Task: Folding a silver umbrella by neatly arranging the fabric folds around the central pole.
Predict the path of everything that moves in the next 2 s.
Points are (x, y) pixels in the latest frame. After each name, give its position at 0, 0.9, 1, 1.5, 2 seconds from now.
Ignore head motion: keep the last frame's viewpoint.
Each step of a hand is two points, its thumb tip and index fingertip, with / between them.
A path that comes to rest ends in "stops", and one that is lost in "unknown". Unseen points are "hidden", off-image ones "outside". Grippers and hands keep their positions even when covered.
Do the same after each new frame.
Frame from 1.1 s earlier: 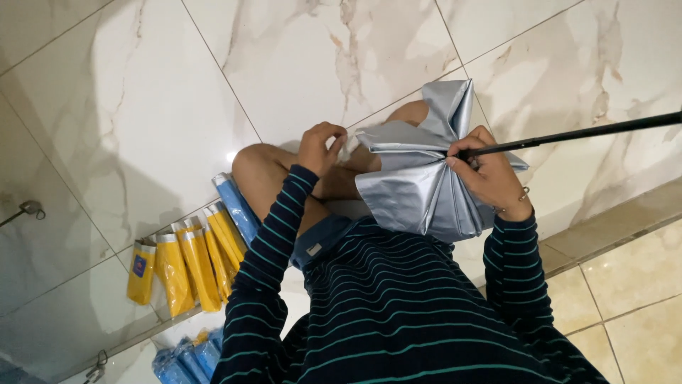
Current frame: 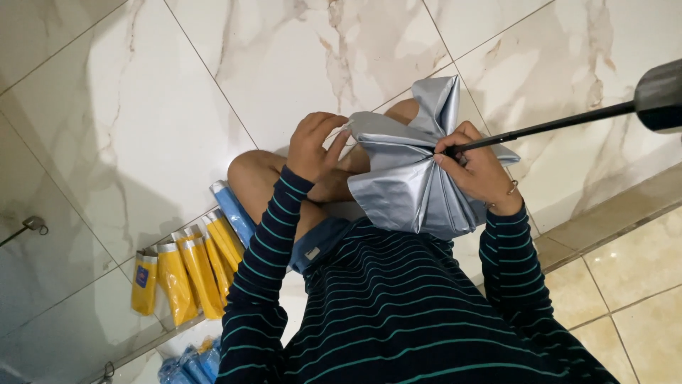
silver folding umbrella: (428, 159) (428, 155) (428, 151) (429, 104) (390, 116)
left hand: (350, 132)/(349, 120) (344, 131)/(348, 125) (345, 135)/(345, 127) (374, 138)/(387, 149) (371, 131)/(383, 156)
right hand: (437, 156)/(436, 150) (437, 151)/(435, 145) (435, 147)/(437, 141) (412, 131)/(412, 127) (363, 156)/(362, 153)

